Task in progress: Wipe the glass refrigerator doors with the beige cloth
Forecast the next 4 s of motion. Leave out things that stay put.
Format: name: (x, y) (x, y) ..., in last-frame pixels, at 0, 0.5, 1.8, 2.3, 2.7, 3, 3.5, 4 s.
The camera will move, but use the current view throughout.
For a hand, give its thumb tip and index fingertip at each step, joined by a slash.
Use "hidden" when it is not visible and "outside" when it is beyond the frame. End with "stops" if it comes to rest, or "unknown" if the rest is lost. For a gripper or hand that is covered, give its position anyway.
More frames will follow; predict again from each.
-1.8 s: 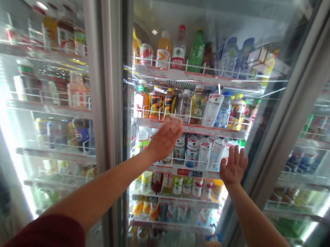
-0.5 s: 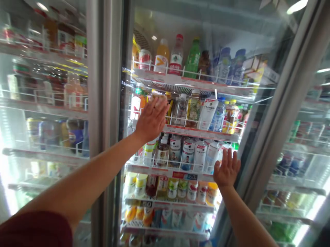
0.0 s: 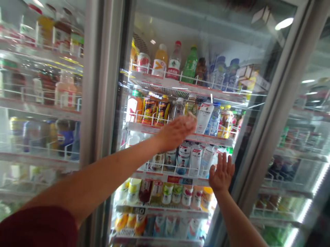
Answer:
beige cloth: (190, 121) (189, 114) (140, 144) (149, 165) (131, 157) (136, 169) (141, 159) (163, 171)
left hand: (182, 133)/(197, 128) (180, 124)/(194, 118) (146, 161)/(154, 152) (147, 174)/(157, 167) (141, 170)/(144, 158) (139, 183)/(146, 172) (151, 175)/(149, 164) (165, 186)/(171, 176)

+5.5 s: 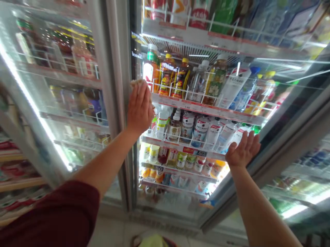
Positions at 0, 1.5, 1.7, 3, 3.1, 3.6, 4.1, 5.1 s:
beige cloth: (138, 85) (186, 105) (190, 86) (207, 141) (209, 140) (231, 132) (222, 123) (200, 141)
left hand: (151, 111)/(150, 93) (181, 120)/(193, 108) (193, 112)/(204, 94) (155, 125)/(154, 113) stops
right hand: (233, 143)/(244, 131) (230, 142)/(244, 131) (230, 141)/(243, 130) (211, 149)/(212, 140) (213, 147)/(213, 139) (221, 146)/(228, 136) (212, 139)/(218, 127) (209, 149)/(207, 139)

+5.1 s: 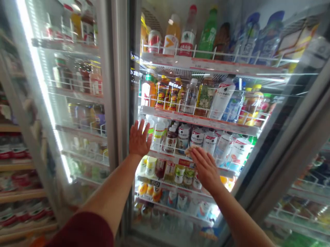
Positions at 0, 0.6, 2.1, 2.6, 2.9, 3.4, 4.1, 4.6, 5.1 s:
beige cloth: (192, 152) (224, 142) outside outside outside outside outside outside outside
left hand: (151, 136)/(149, 123) (163, 153)/(161, 141) (308, 185)/outside (312, 181)/(323, 168) (309, 181)/(315, 167) (314, 182)/(323, 169) stops
right hand: (203, 160)/(197, 149) (214, 158)/(218, 147) outside outside outside outside outside outside outside

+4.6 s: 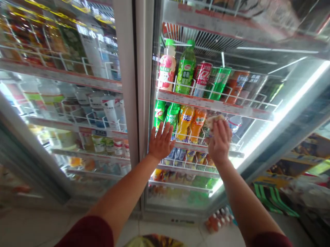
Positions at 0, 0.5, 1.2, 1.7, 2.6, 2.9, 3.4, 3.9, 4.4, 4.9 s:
beige cloth: (214, 123) (236, 108) (211, 141) (219, 151) (228, 145) (276, 111) (265, 116) (262, 118) (248, 119) (236, 132)
left hand: (175, 140)/(172, 127) (174, 140)/(172, 127) (176, 139)/(173, 126) (188, 143)/(189, 132) stops
right hand: (213, 138)/(215, 126) (223, 128)/(231, 113) (220, 149)/(221, 141) (228, 155)/(227, 149) (236, 150)/(241, 145) (253, 130)/(277, 119) (249, 134)/(266, 122) (246, 135)/(257, 122) (241, 136)/(249, 124) (238, 145)/(240, 136)

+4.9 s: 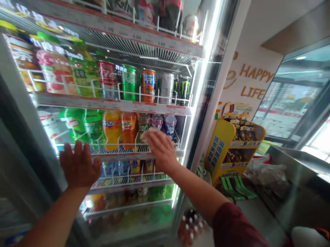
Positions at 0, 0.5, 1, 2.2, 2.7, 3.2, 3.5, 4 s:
beige cloth: (150, 135) (134, 147) (121, 142) (117, 112) (98, 136) (104, 134) (116, 141) (109, 156)
left hand: (100, 158)/(86, 146) (100, 158)/(86, 146) (100, 158)/(86, 146) (73, 156)/(56, 143) (74, 161)/(61, 147) (74, 160)/(61, 147) (74, 160)/(60, 147) (77, 159)/(65, 146)
right hand: (157, 148)/(149, 138) (150, 151)/(138, 142) (137, 148)/(118, 141) (126, 132)/(105, 117) (123, 142)/(100, 131) (123, 142)/(103, 130) (128, 152)/(110, 141) (127, 163)/(107, 156)

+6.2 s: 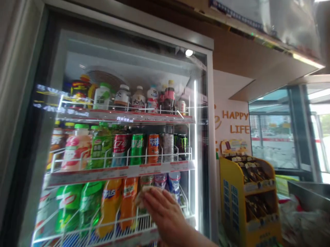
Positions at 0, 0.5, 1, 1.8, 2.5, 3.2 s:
beige cloth: (145, 196) (156, 177) (192, 159) (186, 181) outside outside
right hand: (160, 200)/(148, 188) (165, 191)/(158, 178) (182, 184)/(185, 167) (184, 206)/(183, 189) outside outside

